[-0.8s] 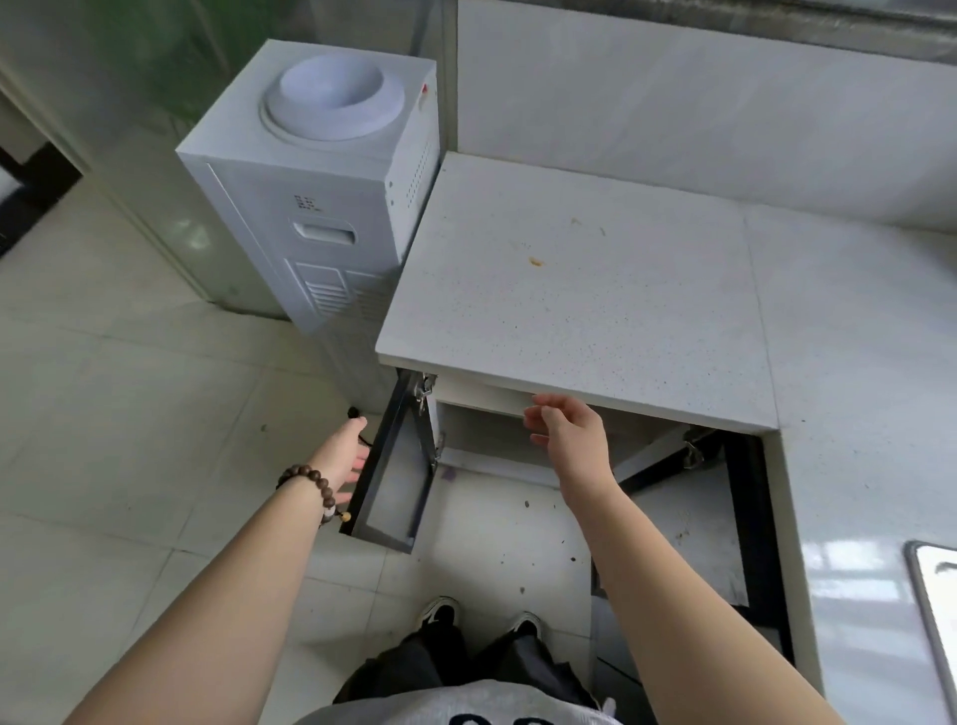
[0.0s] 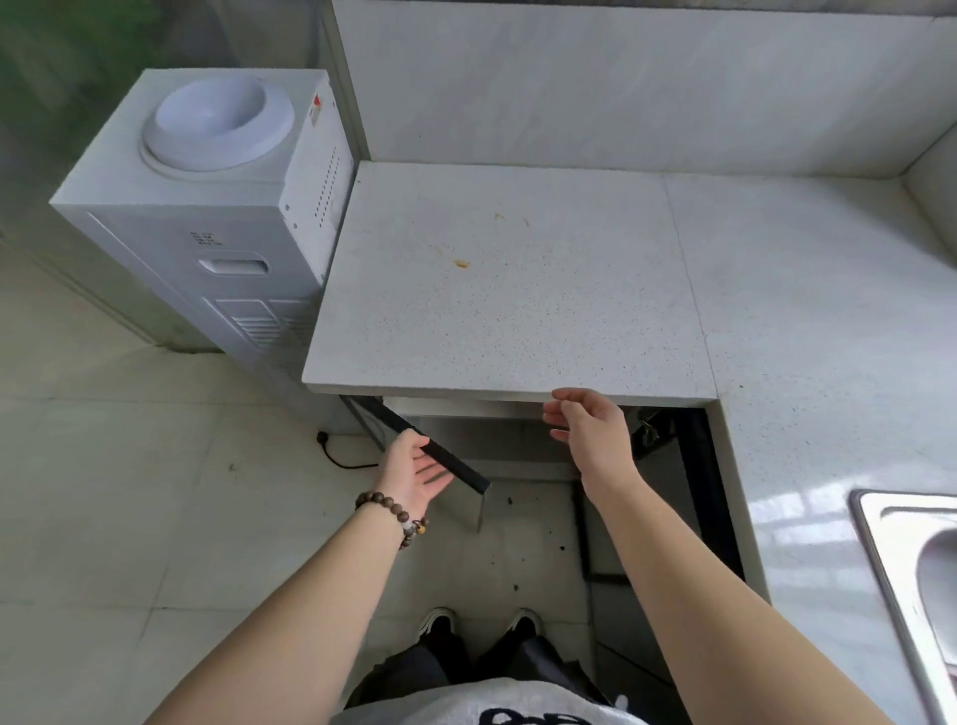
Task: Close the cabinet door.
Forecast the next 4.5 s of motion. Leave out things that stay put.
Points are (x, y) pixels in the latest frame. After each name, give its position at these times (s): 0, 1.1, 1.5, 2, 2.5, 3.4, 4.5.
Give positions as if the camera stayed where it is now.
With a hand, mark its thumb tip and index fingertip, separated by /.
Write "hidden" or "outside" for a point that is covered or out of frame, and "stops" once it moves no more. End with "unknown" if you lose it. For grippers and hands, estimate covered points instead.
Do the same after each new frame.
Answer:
grey cabinet door with black frame: (422, 457) (433, 429) stops
grey cabinet door with black frame: (652, 493) (652, 493) (652, 493) (652, 493) (673, 527) (601, 472) (596, 434)
left hand: (430, 441)/(441, 445) (445, 392)/(457, 400) (504, 414)/(512, 409) (578, 453)/(589, 451) (562, 478)/(576, 475) (467, 446)/(480, 442) (387, 440)/(399, 430)
right hand: (569, 407)/(553, 395) (628, 421)/(613, 406) (658, 482)/(643, 463) (716, 608)/(735, 604) (702, 612)/(726, 599) (586, 503)/(581, 503) (540, 419)/(542, 411)

